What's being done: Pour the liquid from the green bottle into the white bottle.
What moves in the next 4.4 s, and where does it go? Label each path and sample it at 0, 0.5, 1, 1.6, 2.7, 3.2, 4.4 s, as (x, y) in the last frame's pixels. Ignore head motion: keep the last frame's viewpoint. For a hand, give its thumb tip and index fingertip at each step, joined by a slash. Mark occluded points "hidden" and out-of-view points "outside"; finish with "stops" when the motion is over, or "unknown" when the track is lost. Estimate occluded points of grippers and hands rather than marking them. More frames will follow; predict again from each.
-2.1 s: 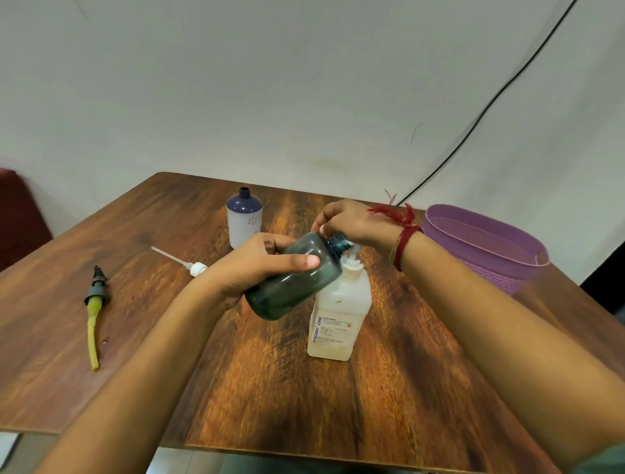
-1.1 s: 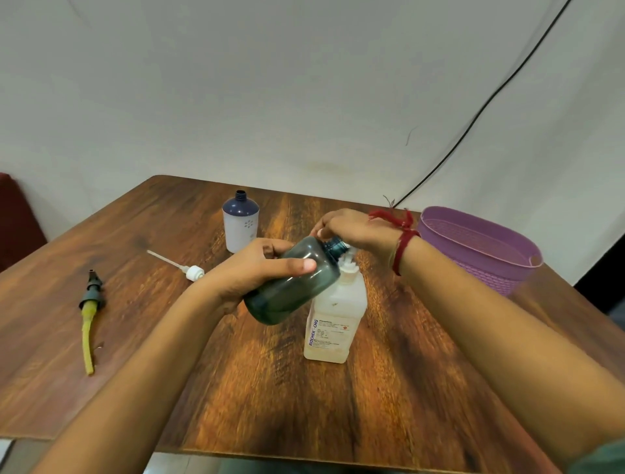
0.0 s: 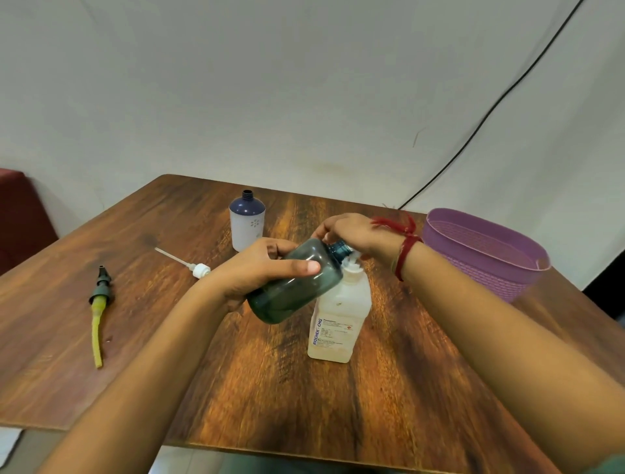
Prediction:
right hand: (329, 227)/(315, 241) (329, 229)/(315, 241) (329, 227)/(313, 236) (329, 225)/(313, 236) (336, 229)/(317, 228) stops

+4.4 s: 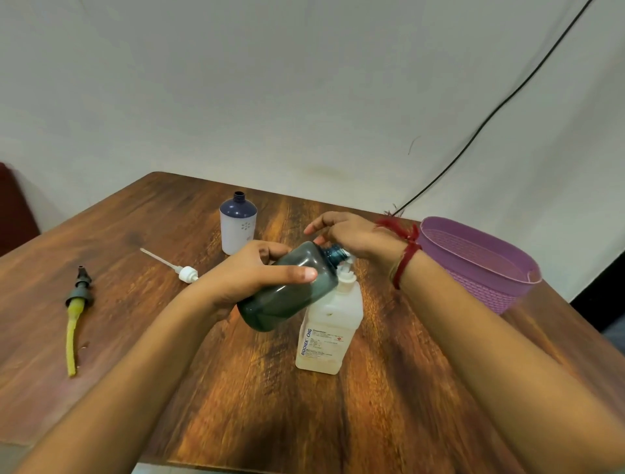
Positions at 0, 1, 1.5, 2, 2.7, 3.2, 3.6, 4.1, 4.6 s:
right hand: (327, 232)/(305, 233) (328, 234)/(304, 236) (326, 237)/(304, 243) (323, 239)/(303, 236) (326, 240)/(304, 242) (326, 237)/(305, 240) (325, 234)/(306, 239) (325, 235)/(305, 247) (328, 233)/(311, 249)

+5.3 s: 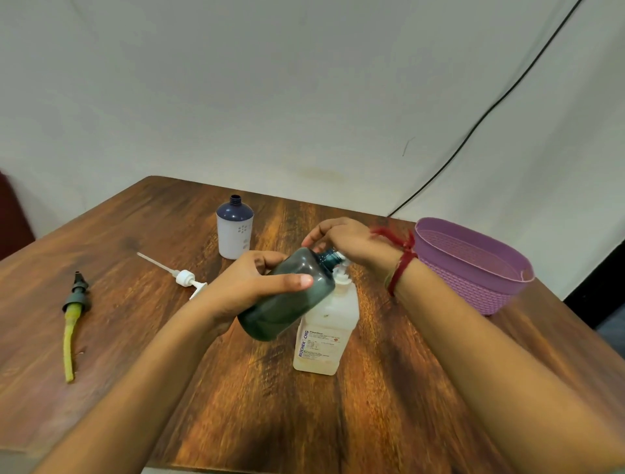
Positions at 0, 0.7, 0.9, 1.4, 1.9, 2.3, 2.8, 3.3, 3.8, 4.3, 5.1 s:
dark green translucent bottle: (288, 294) (285, 293) (285, 295) (287, 294) (288, 296) (296, 296) (299, 300) (300, 301) (298, 305) (283, 349) (366, 358)
left hand: (308, 285)/(308, 282) (308, 284)/(308, 280) (309, 290)/(310, 280) (312, 290)/(310, 273) (309, 288)/(308, 275) (319, 289)/(308, 271) (321, 290)/(309, 274) (324, 291)/(310, 275) (325, 296)/(307, 279) (302, 349)/(291, 303) (342, 326)/(341, 260)
right hand: (325, 233)/(306, 245) (319, 236)/(300, 246) (322, 239)/(304, 248) (317, 234)/(302, 243) (340, 204)/(310, 235) (346, 224)/(315, 267) (355, 221)/(310, 272) (337, 231)/(317, 254) (336, 237)/(322, 242) (383, 331)/(354, 313) (348, 382)/(360, 313)

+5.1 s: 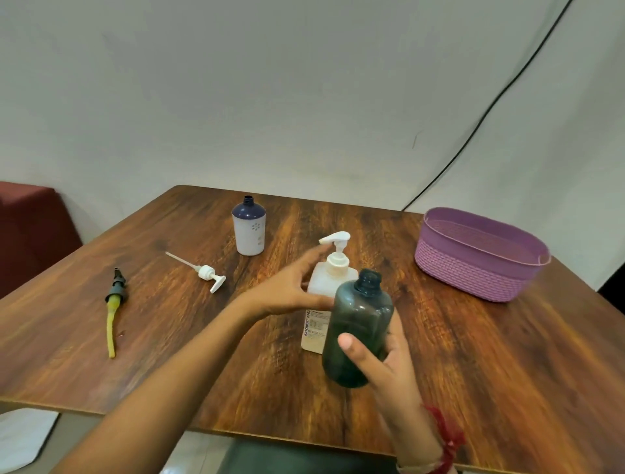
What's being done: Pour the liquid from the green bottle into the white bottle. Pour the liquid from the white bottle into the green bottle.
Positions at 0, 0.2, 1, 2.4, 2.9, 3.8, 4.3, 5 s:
dark green translucent bottle: (357, 330) (365, 338) (327, 333) (328, 315) (325, 311) stops
white pump bottle with label: (327, 298) (330, 300) (289, 304) stops
left hand: (340, 305)/(341, 248) (345, 303)/(339, 260) (284, 219)/(303, 220) (341, 238)/(342, 262) (353, 235)/(346, 260) (350, 243)/(347, 269) (352, 236)/(346, 262) (355, 241)/(350, 265)
right hand: (338, 348)/(355, 292) (343, 353)/(361, 299) (305, 341)/(321, 294) (310, 314)/(315, 281) (307, 315)/(314, 280) (302, 315)/(318, 282) (307, 310)/(316, 282) (306, 311)/(317, 283)

